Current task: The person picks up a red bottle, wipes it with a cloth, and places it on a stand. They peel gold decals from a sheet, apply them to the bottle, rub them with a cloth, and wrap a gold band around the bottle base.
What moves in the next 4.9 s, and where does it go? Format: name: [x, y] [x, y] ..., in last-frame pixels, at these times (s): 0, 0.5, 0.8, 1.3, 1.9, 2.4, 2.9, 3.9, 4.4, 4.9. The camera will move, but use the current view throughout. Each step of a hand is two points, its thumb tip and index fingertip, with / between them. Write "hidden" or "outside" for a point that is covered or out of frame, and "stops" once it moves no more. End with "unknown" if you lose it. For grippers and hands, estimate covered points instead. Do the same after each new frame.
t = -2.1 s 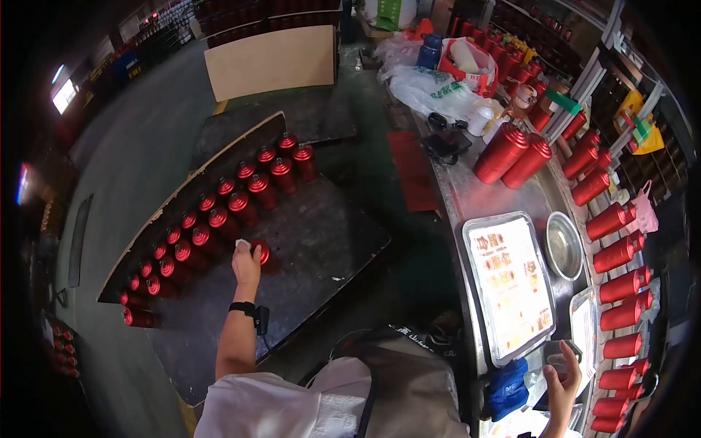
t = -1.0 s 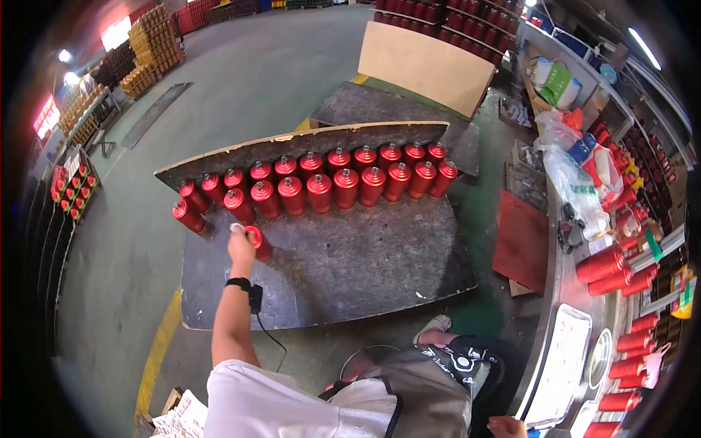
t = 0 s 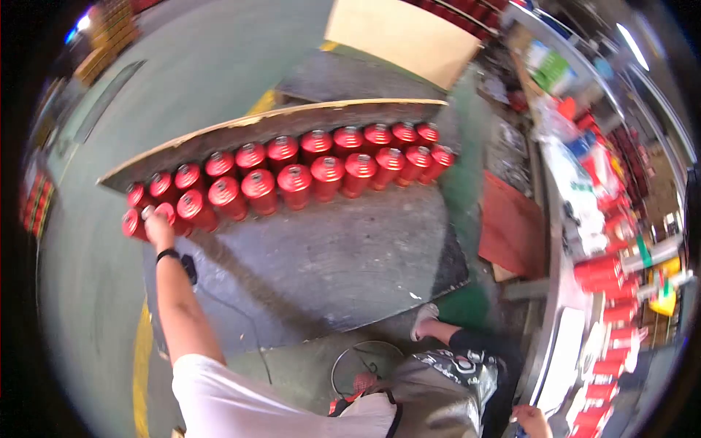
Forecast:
red bottle: [173, 220] [197, 224] hidden hidden hidden hidden hidden hidden hidden hidden
red bottle: [597, 272] [597, 272] [597, 272] [600, 273] [592, 398] outside [532, 435] stops
gold character decal: [565, 362] [565, 362] [565, 362] [565, 362] [565, 362] [565, 362] [565, 362] [565, 362] [567, 343] [566, 333]
left hand: [159, 213]/[156, 214] [164, 203]/[155, 201] [447, 209]/[439, 196] [613, 280]/[620, 251] [615, 400]/[619, 382] outside/[566, 426] outside/[560, 422] [562, 423]/[563, 405] [567, 360]/[567, 348] [582, 328]/[584, 320]
right hand: [515, 413]/[514, 408] [526, 421]/[526, 414] [547, 425]/[544, 418] outside [555, 435]/[580, 427] outside outside outside outside outside

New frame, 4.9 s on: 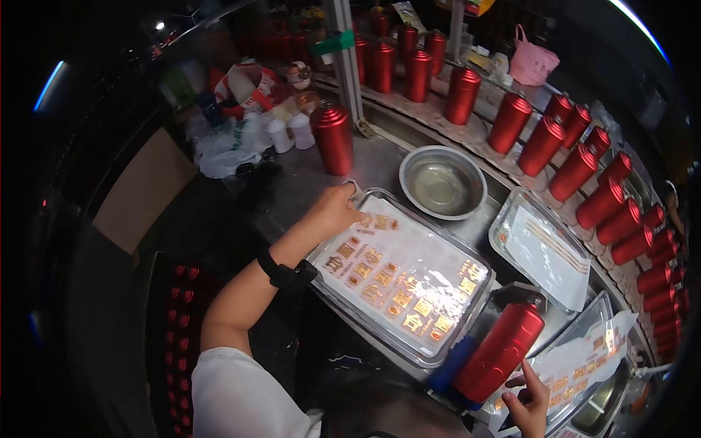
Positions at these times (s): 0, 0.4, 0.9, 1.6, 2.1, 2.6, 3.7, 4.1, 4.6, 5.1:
gold character decal: [379, 222] [377, 223] [377, 223] [377, 223] [377, 223] [377, 223] [378, 217] [379, 207] [381, 186] [440, 184]
left hand: [357, 214]/[353, 201] [267, 205]/[251, 184] [309, 198]/[290, 172] [274, 189]/[250, 167] [271, 187]/[245, 172] [272, 185]/[244, 172] [385, 213]/[385, 188] [381, 189]/[385, 184] [375, 176]/[376, 170] [438, 172]/[434, 163]
right hand: [507, 395]/[522, 363] [516, 387]/[526, 360] [518, 386]/[527, 360] [522, 380]/[528, 358] [522, 378]/[527, 357] [522, 376]/[527, 354] [520, 382]/[529, 357] [519, 382]/[530, 356] [516, 386]/[530, 357] [514, 389]/[529, 358]

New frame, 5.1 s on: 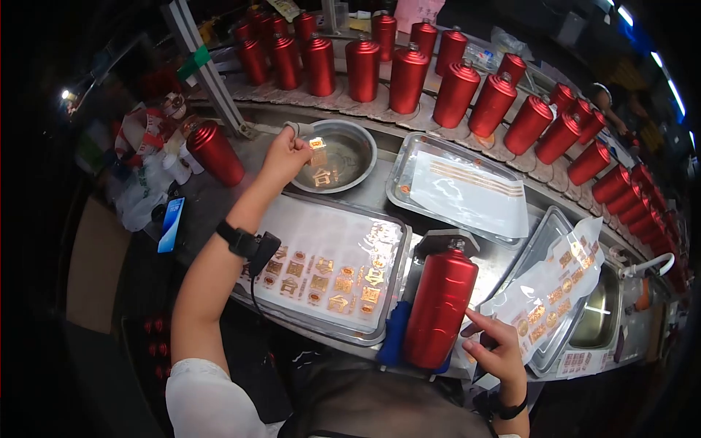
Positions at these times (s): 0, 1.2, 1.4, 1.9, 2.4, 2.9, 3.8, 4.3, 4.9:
red bottle: [440, 308] [448, 310] [448, 309] [452, 307] stops
gold character decal: [320, 162] [447, 291] [445, 290] [447, 295] [449, 298] stops
left hand: [311, 151]/[306, 144] [461, 283]/[472, 253] [464, 278]/[472, 253] [465, 271]/[473, 245] [467, 271]/[474, 248] [470, 272]/[477, 245] [471, 271]/[476, 249] [468, 267]/[469, 243] [467, 290]/[443, 249]
right hand: [466, 348]/[468, 312] [474, 321]/[485, 290] [460, 313]/[482, 280] [465, 311]/[486, 278] [473, 306]/[488, 275] [472, 310]/[489, 276] [468, 312]/[492, 275] [468, 311]/[490, 275] [470, 269]/[481, 251]

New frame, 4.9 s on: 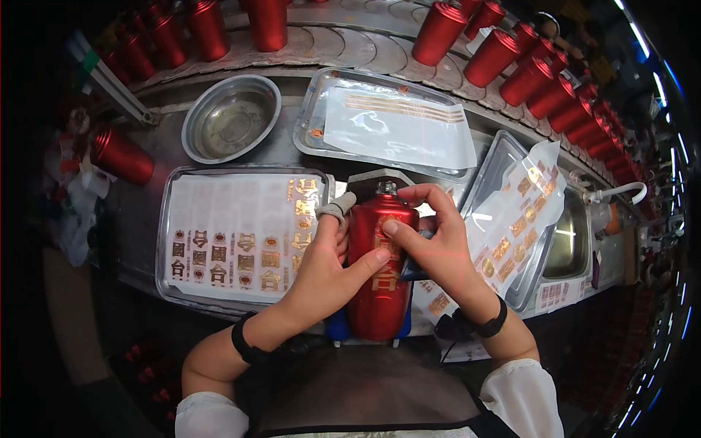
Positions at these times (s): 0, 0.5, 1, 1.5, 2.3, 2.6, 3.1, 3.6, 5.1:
blue squeegee card: [414, 266] [414, 265] [414, 264] [419, 267] [417, 271] [418, 273] [420, 310] stops
left hand: [386, 252]/[354, 201] [383, 252]/[352, 199] [384, 250]/[353, 199] [381, 246]/[354, 198] [386, 231]/[362, 191] [381, 235]/[359, 195] [380, 278]/[356, 237] [376, 278]/[355, 232] [377, 283]/[356, 225]
right hand: [388, 224]/[402, 197] [385, 221]/[399, 197] [389, 219]/[400, 196] [399, 217]/[404, 197] [393, 226]/[403, 195] [400, 229]/[408, 197] [402, 269]/[420, 218] [404, 267]/[421, 217] [399, 277]/[420, 219]

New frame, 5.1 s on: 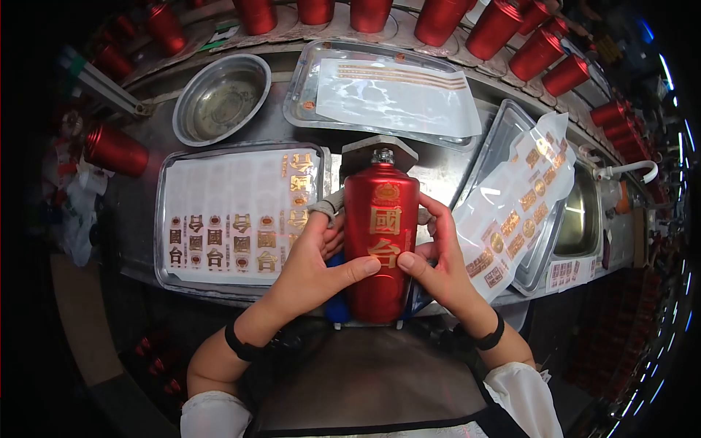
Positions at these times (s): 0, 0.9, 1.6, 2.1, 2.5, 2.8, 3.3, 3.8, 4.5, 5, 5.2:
blue squeegee card: [421, 295] [417, 294] [399, 258] [441, 160] [388, 262] [376, 207] [400, 306] [446, 242] [447, 269] [434, 262] [436, 263]
left hand: [375, 264]/[351, 204] [379, 263]/[354, 216] [377, 266]/[348, 218] [381, 269]/[354, 210] [358, 261]/[345, 213] [346, 245]/[353, 205] [369, 249]/[353, 208] [371, 255]/[345, 202] [385, 293]/[397, 259] [356, 274]/[368, 243] [381, 250]/[396, 222]
right hand: [399, 257]/[420, 196] [391, 252]/[419, 194] [393, 261]/[393, 242] [423, 169]/[432, 150] [399, 290]/[386, 282] [386, 251]/[372, 230] [404, 305]/[408, 294] [441, 235]/[458, 225] [444, 258]/[460, 243] [428, 250]/[445, 238] [430, 252]/[447, 241]

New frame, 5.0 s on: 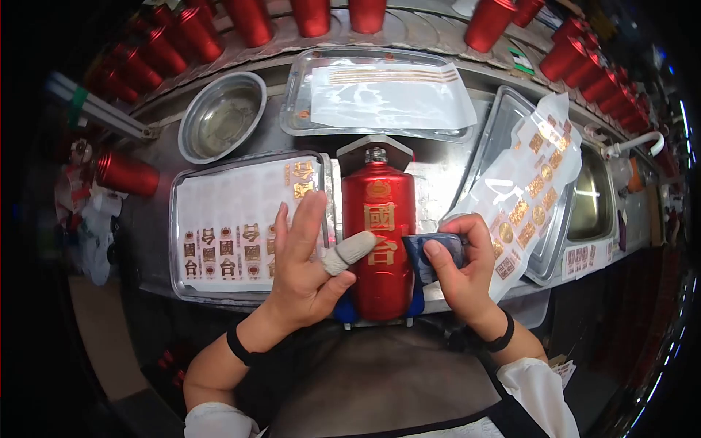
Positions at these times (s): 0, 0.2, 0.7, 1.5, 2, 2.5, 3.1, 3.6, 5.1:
blue squeegee card: [433, 255] [434, 257] [435, 256] [355, 234] [413, 305] [453, 220] [547, 235] [551, 226] [578, 226]
gold medallion decal: [537, 217] [537, 217] [537, 217] [537, 217] [537, 217] [537, 217] [535, 219] [534, 214] [557, 210]
left hand: [355, 272]/[365, 241] [376, 247]/[389, 219] [354, 237]/[363, 202] [333, 303]/[339, 268] [377, 264]/[354, 213] [391, 262]/[399, 213] [350, 283]/[348, 235] [330, 266]/[325, 222] [315, 260]/[312, 226]
right hand: [426, 244]/[443, 231] [427, 245]/[444, 234] [424, 243]/[442, 230] [375, 266]/[362, 254] [417, 311]/[420, 300] [450, 215]/[460, 206] [548, 203]/[546, 205] [551, 201]/[554, 191] [582, 197]/[584, 188]

